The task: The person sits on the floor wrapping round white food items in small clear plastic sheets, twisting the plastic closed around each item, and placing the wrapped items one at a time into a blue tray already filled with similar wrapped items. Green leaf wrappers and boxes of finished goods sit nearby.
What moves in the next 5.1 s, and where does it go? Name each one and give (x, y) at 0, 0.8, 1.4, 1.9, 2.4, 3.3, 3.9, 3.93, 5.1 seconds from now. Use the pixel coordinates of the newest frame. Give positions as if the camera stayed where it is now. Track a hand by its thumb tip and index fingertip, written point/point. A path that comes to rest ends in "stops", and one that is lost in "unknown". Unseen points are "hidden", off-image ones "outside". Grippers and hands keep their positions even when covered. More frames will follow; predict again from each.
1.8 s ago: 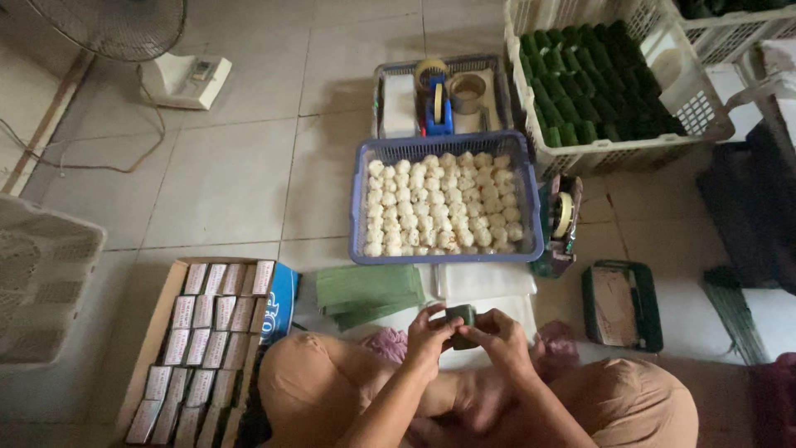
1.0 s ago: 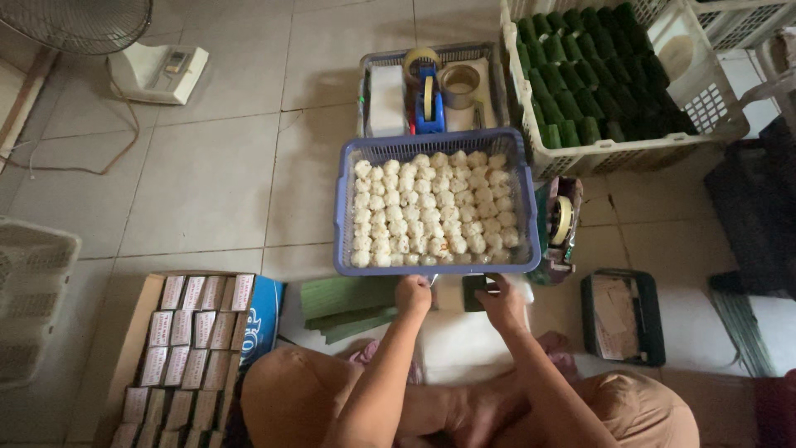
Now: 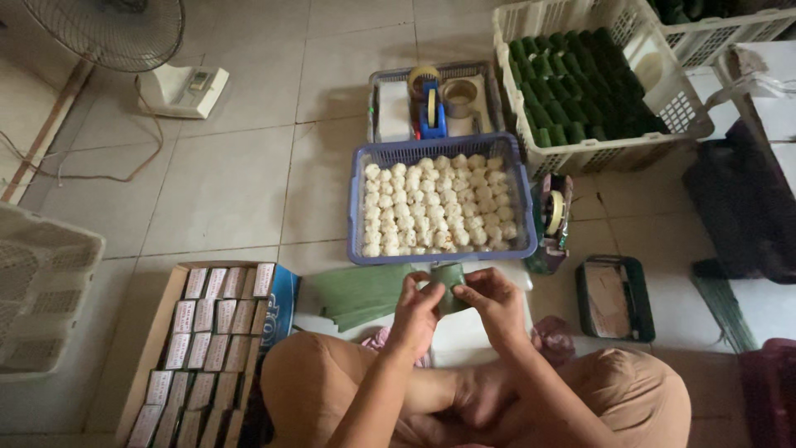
folded green leaf parcel: (450, 287) (456, 307) (470, 308) (476, 313) (475, 311) (472, 311) (453, 316) (453, 317) (435, 303)
clear plastic sheet: (445, 276) (451, 281) (464, 280) (468, 284) (467, 282) (465, 281) (449, 290) (449, 291) hidden
printed paper label: hidden hidden hidden hidden hidden hidden (625, 292) (625, 293) (442, 295)
left hand: (435, 283)/(430, 277) (466, 301)/(461, 291) (477, 307)/(473, 285) (482, 311)/(480, 290) (486, 308)/(481, 288) (481, 309)/(477, 290) (461, 313)/(458, 294) (460, 314)/(457, 295) (459, 298)/(442, 282)
right hand: (459, 289)/(466, 281) (599, 278)/(601, 281) (604, 293)/(613, 290) (607, 292)/(613, 288) (613, 286)/(613, 286) (617, 280)/(620, 285) (621, 287)/(638, 279) (621, 288)/(637, 281) (464, 336)/(470, 294)

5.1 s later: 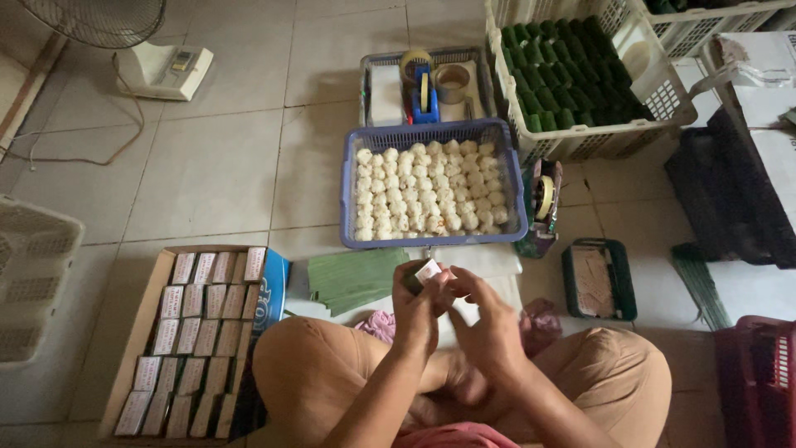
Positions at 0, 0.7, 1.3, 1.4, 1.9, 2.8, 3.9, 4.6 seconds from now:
folded green leaf parcel: (420, 279) (454, 273) (448, 283) (443, 278) (441, 278) (460, 264) (472, 253) (421, 294)
printed paper label: (428, 271) (460, 261) (455, 264) (467, 263) (465, 262) hidden hidden hidden
left hand: (444, 274)/(427, 259) (455, 276)/(444, 245) (459, 284)/(447, 253) (455, 282)/(439, 249) (450, 279)/(435, 237) (457, 266)/(456, 251) (466, 270)/(464, 262) (430, 300)/(421, 283)
right hand: (449, 309)/(455, 269) (473, 281)/(473, 264) (471, 277)/(475, 268) (481, 274)/(483, 264) (483, 269)/(484, 262) (480, 283)/(471, 255) (529, 245)/(528, 243) (451, 295)/(441, 278)

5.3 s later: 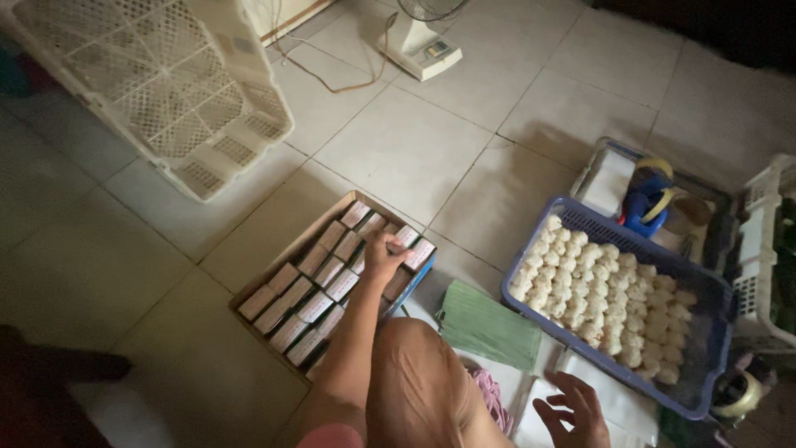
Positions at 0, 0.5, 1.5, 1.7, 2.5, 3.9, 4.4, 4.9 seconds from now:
clear plastic sheet: hidden hidden (549, 294) (591, 208) hidden hidden (505, 302) (523, 306)
round white food ball: hidden hidden hidden hidden hidden hidden (493, 304) (511, 310)
left hand: (416, 249)/(398, 238) (490, 294)/(481, 295) (536, 266)/(535, 268) (551, 206)/(556, 178) (532, 172)/(523, 151) (498, 312)/(495, 298) (515, 312)/(502, 303) (534, 315)/(520, 312)
right hand: (536, 404)/(549, 375) (620, 434)/(633, 423) (571, 425)/(579, 413) (572, 427)/(579, 415) (606, 425)/(568, 397) (552, 411)/(536, 400) (559, 406)/(542, 393) (554, 405)/(542, 394)

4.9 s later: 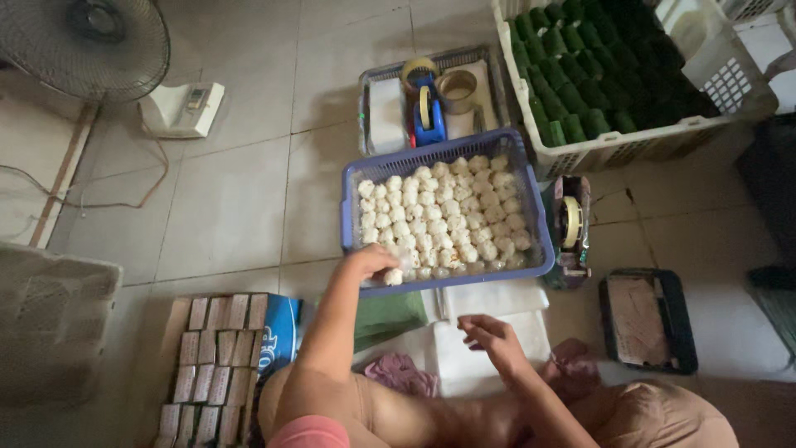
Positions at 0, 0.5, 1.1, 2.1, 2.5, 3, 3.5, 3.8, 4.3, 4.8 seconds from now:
clear plastic sheet: (400, 265) (399, 270) (385, 242) (441, 300) (441, 313) (439, 335) (450, 346) (470, 350) (420, 370) (439, 369)
round white food ball: (393, 276) (403, 271) (399, 249) (426, 305) (436, 320) (436, 341) (456, 356) (483, 354) (417, 371) (415, 365)
left hand: (412, 266)/(403, 270) (400, 255)/(403, 259) (373, 253)/(382, 228) (434, 318)/(392, 269) (448, 345)/(444, 294) (452, 340)/(439, 321) (401, 330)/(400, 318) (343, 330)/(323, 308) (396, 356)/(408, 353) (419, 361)/(421, 347)
right hand: (469, 327)/(461, 322) (393, 278)/(398, 261) (416, 252)/(410, 243) (449, 310)/(458, 289) (442, 355)/(457, 308) (447, 362)/(456, 326) (460, 356)/(455, 339) (479, 363)/(469, 341) (429, 386)/(425, 352) (411, 295)/(405, 288)

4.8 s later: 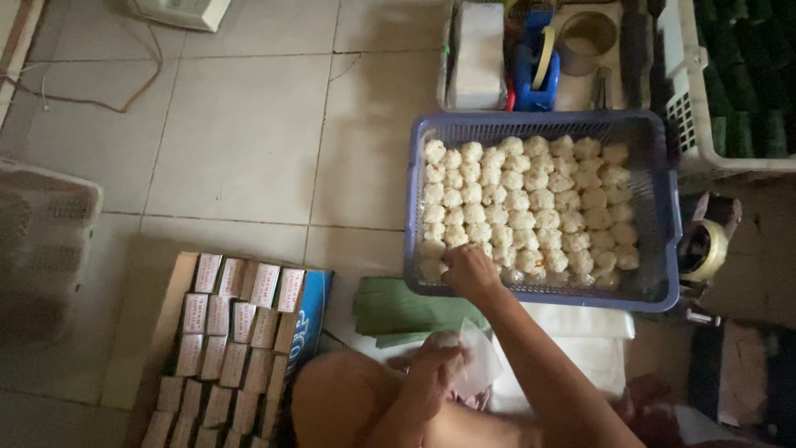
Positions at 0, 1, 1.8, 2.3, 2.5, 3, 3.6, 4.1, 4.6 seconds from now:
clear plastic sheet: (473, 358) (467, 321) (488, 366) (512, 317) (512, 313) (508, 330) (513, 325) (564, 330) (507, 356)
round white food ball: (445, 348) (442, 321) (472, 329) (497, 335) (493, 329) (500, 335) (522, 340) (573, 333) (498, 359)
green leaf wrapper: hidden hidden hidden hidden hidden hidden (419, 287) (415, 287) (478, 387)
left hand: (453, 346)/(453, 330) (415, 303)/(448, 292) (461, 336)/(502, 320) (518, 343)/(502, 308) (519, 341)/(505, 311) (519, 343)/(518, 318) (407, 285)/(410, 271) (396, 280)/(389, 282) (469, 327)/(523, 339)
right hand: (447, 270)/(441, 261) (470, 267)/(471, 260) (487, 391)/(481, 374) (527, 346)/(539, 320) (533, 371)/(554, 335) (529, 376)/(562, 338) (539, 334)/(521, 316) (584, 335)/(580, 320) (523, 361)/(525, 344)

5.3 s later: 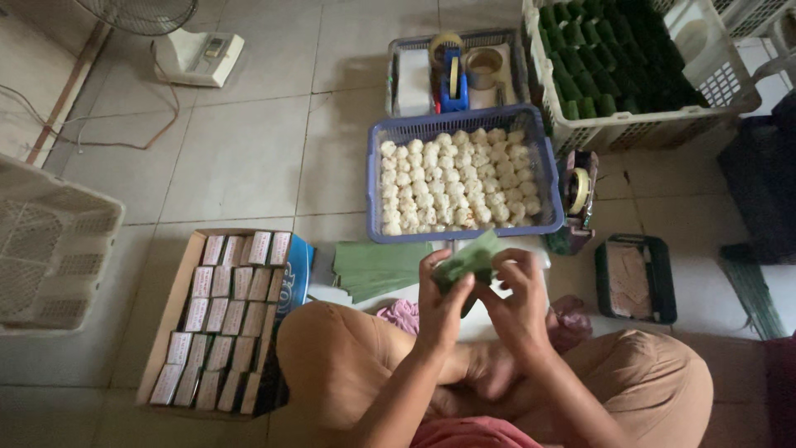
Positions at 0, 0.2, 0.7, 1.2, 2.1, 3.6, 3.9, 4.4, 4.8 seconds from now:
green leaf wrapper: (468, 265) (469, 264) (475, 287) (490, 307) (496, 281) (503, 266) (508, 263) (512, 265) (483, 270)
clear plastic sheet: hidden hidden hidden hidden (457, 263) (468, 254) (474, 255) (460, 261) (472, 251)
left hand: (469, 275)/(450, 251) (472, 283)/(445, 249) (464, 289)/(448, 251) (463, 298)/(455, 282) (453, 261)/(451, 264) (468, 252)/(450, 244) (463, 247)/(459, 245) (411, 263)/(409, 262) (444, 266)/(465, 262)
right hand: (474, 286)/(485, 262) (471, 291)/(481, 263) (480, 293)/(488, 282) (489, 311)/(501, 290) (496, 276)/(504, 260) (496, 258)/(509, 247) (501, 254)/(515, 245) (506, 255)/(520, 245) (492, 271)/(502, 263)

